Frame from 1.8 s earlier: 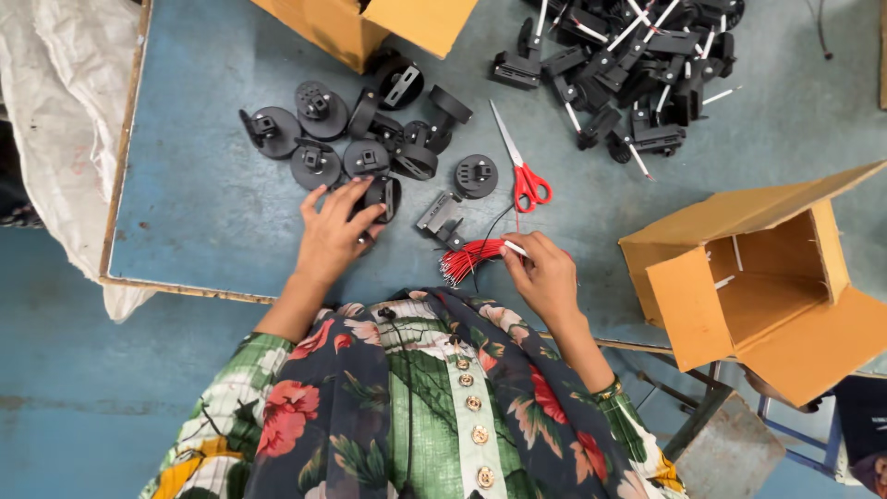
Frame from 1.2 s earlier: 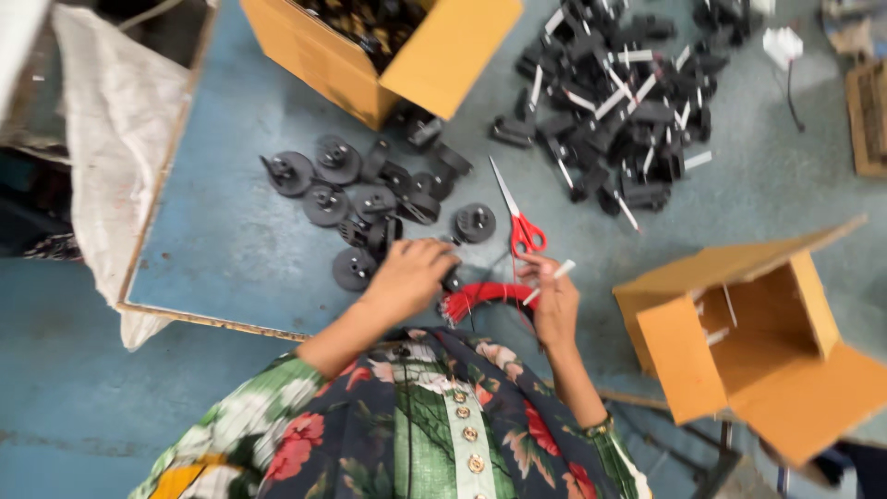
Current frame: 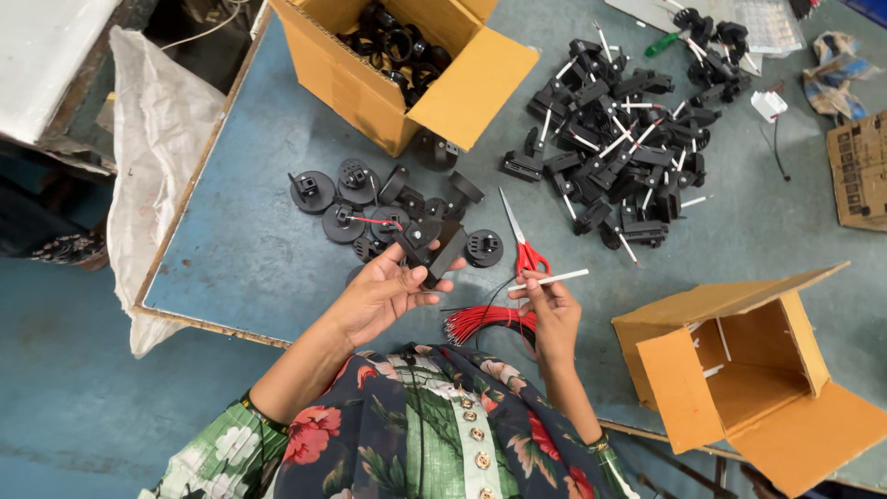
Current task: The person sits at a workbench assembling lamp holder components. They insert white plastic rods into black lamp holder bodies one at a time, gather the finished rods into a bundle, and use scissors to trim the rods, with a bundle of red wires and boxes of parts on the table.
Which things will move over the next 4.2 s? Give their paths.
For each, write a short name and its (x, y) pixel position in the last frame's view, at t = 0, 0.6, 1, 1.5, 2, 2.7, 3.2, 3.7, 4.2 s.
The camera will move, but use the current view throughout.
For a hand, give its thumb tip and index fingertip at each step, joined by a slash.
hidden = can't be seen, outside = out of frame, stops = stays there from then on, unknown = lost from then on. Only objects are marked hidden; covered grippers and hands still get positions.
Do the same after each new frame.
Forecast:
black lamp holder body: (432, 247) (426, 308) (425, 294) (428, 289) (429, 288) (425, 316) (422, 316) (432, 313) (412, 340)
white plastic rod: (549, 280) (531, 290) stops
single red wire: hidden hidden hidden hidden (553, 277) (540, 275) (458, 346) (537, 282) (537, 301)
left hand: (423, 268)/(438, 241) (426, 333)/(427, 305) (423, 324)/(434, 296) (431, 336)/(440, 333) (441, 331)/(443, 327) (415, 334)/(415, 329) (413, 317)/(414, 306) (419, 316)/(428, 303) (410, 305)/(418, 321)
right hand: (530, 281)/(524, 273) (511, 289)/(511, 276) (533, 293)/(544, 278) (515, 302)/(520, 301) (545, 288)/(541, 285) (534, 283)/(521, 286) (462, 343)/(450, 340) (534, 298)/(518, 299) (519, 291)/(509, 283)

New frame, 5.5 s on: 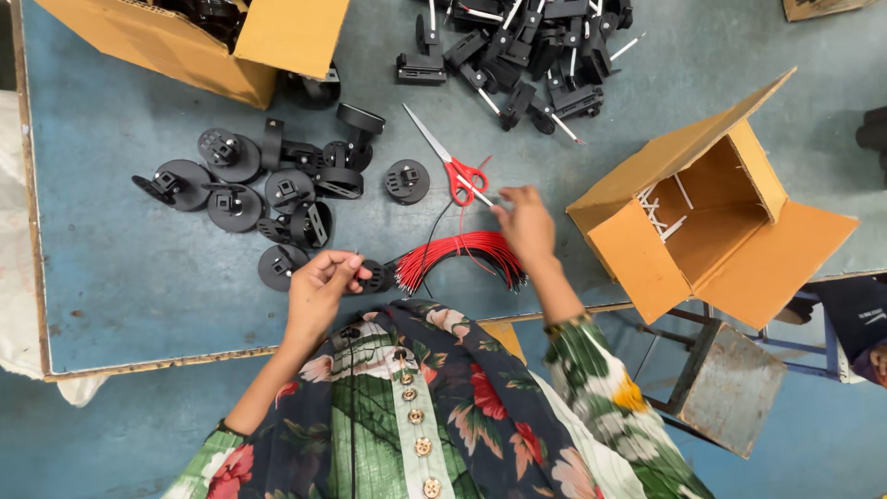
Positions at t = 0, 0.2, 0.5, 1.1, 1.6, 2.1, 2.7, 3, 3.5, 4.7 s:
black lamp holder body: (371, 276) (373, 274) (372, 275) (391, 292) (391, 283) (382, 272) (388, 288) (387, 300) (394, 301) (388, 308)
white plastic rod: (478, 194) (491, 200) (503, 203) (436, 221) (418, 233) (400, 242) (427, 235) (419, 252) (431, 252) (423, 264)
left hand: (361, 251)/(367, 251) (365, 247)/(372, 246) (373, 251)/(380, 251) (393, 265)/(400, 265) (393, 255)/(398, 254) (378, 289)/(366, 245) (376, 287)/(377, 262) (377, 302)/(380, 274) (385, 303)/(387, 278) (405, 334)/(394, 284)
right hand: (491, 202)/(498, 185) (497, 216)/(505, 210) (515, 223)/(514, 218) (429, 232)/(427, 223) (405, 244)/(404, 233) (382, 245)/(387, 234) (416, 246)/(411, 231) (408, 263)/(403, 258) (418, 264)/(417, 258) (399, 277)/(412, 274)

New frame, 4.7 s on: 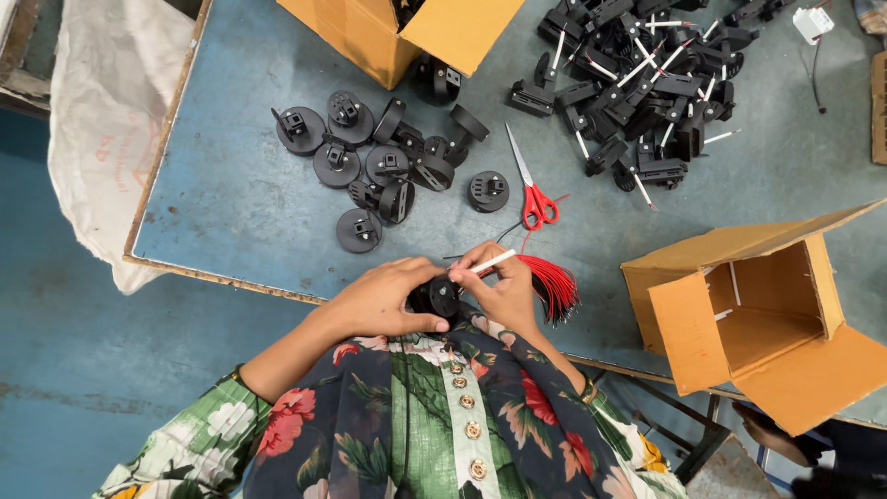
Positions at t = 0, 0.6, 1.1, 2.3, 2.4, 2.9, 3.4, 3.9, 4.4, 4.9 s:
black lamp holder body: (435, 297) (437, 294) (437, 289) (436, 292) (437, 292) (433, 294) (437, 304) (422, 297) (363, 308) (348, 342)
white plastic rod: (486, 265) (484, 269) (481, 265) (482, 264) (484, 267) (480, 276) (497, 256) (460, 249) (445, 270) (426, 297)
left hand: (445, 325)/(446, 277) (450, 320)/(450, 273) (450, 316)/(448, 276) (450, 321)/(450, 276) (451, 320)/(452, 274) (448, 325)/(445, 278) (445, 287)/(457, 304) (445, 321)/(416, 270) (384, 334)/(379, 286) (367, 362)/(365, 314)
right hand: (453, 273)/(465, 273) (478, 274)/(477, 258) (471, 259)/(475, 264) (490, 260)/(491, 230) (490, 266)/(483, 250) (464, 282)/(473, 274) (483, 266)/(479, 253) (459, 260)/(460, 252) (418, 282)/(405, 273) (409, 305)/(402, 294)

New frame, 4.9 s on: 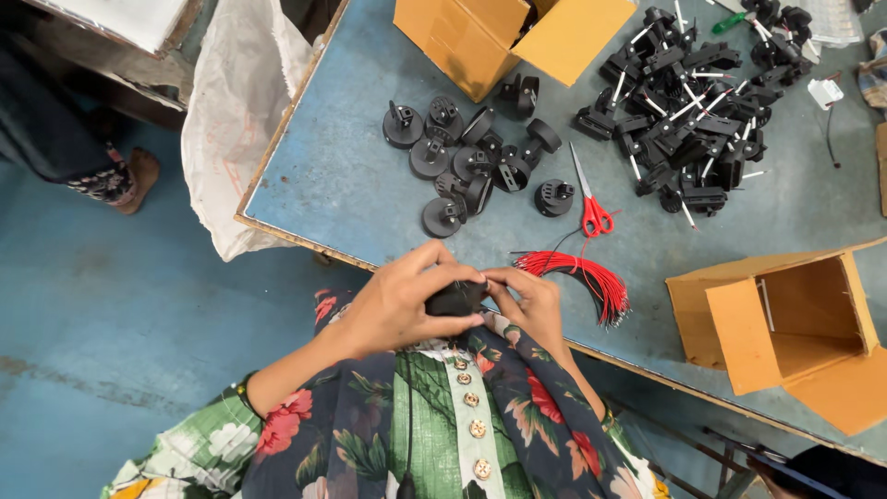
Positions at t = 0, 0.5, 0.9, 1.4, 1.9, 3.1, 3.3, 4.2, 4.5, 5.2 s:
black lamp holder body: (456, 298) (446, 292) (450, 316) (438, 274) (439, 303) (430, 253) (435, 252) (449, 248) (459, 244) (463, 245)
white plastic rod: (508, 279) (495, 300) (492, 290) (489, 278) hidden (485, 264) (484, 259) (500, 247) (509, 247) (529, 246)
left hand: (472, 319)/(475, 273) (462, 312)/(461, 271) (456, 333)/(464, 294) (453, 280)/(453, 255) (441, 316)/(452, 287) (436, 235)/(444, 233) (444, 232)/(451, 233) (454, 225)/(463, 231) (469, 235)/(472, 224) (470, 216)/(481, 229)
right hand: (489, 286)/(484, 275) (489, 295)/(498, 292) (498, 325)/(486, 337) (485, 278)/(492, 274) (488, 313)/(484, 321) (478, 269)/(492, 260) (478, 262)/(491, 260) (492, 251)/(506, 246) (499, 248)/(501, 253) (523, 247)/(531, 244)

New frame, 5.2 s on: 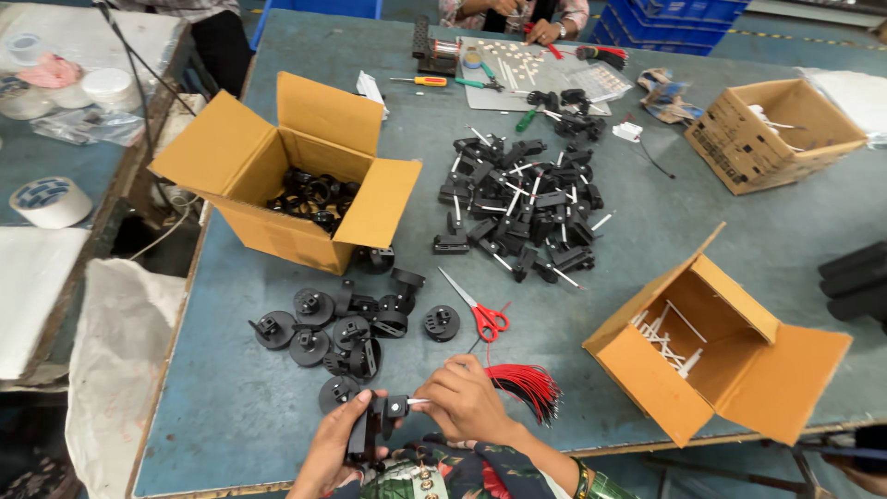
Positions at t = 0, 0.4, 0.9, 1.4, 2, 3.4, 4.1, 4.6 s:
black lamp holder body: (373, 420) (394, 422) (374, 392) (384, 412) (383, 410) (333, 487) (350, 494) (385, 448)
white plastic rod: (420, 402) (442, 410) (438, 380) (435, 390) (430, 396) hidden hidden (407, 437)
left hand: (365, 390)/(388, 392) (401, 413)/(401, 393) (370, 376)/(383, 363) (386, 398)/(389, 383) (393, 404)/(388, 384) (344, 497)/(337, 456) (348, 479)/(341, 456) (399, 412)/(385, 389)
right hand: (415, 407)/(420, 400) (436, 400)/(441, 420) (436, 387)/(443, 371) (439, 389)/(444, 386) (433, 401)/(433, 393) (399, 444)/(407, 458) (378, 463)/(387, 473) (401, 445)/(406, 435)

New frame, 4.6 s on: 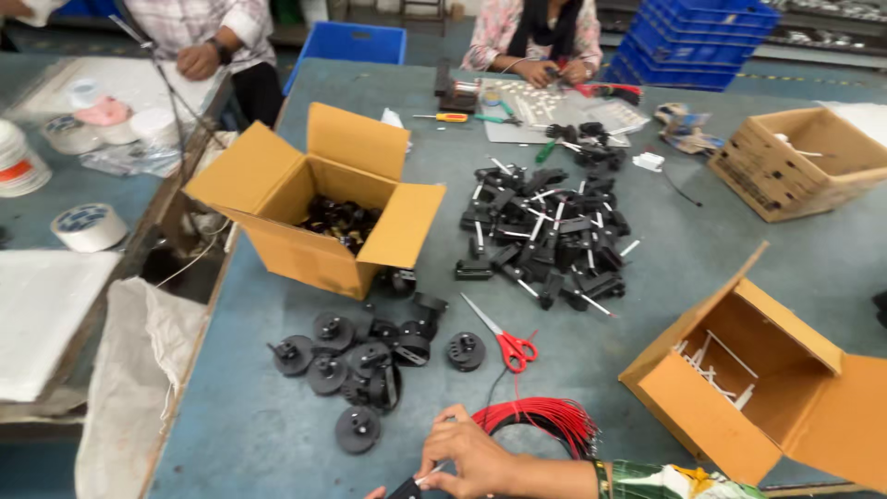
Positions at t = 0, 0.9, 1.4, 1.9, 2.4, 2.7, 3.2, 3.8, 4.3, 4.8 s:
black lamp holder body: (403, 491) outside outside outside outside outside outside (540, 491) (538, 470) (538, 454)
white plastic rod: (428, 477) outside outside outside (609, 484) (566, 473) (496, 454) (600, 463) (572, 417) (547, 394)
left hand: (419, 449)/(404, 423) outside outside outside (557, 498)/(550, 478) (563, 488)/(552, 466) (451, 493)/(461, 467) (523, 474)/(524, 455) (538, 471)/(514, 449) (538, 458)/(517, 442)
right hand: (422, 486)/(428, 475) outside outside unknown

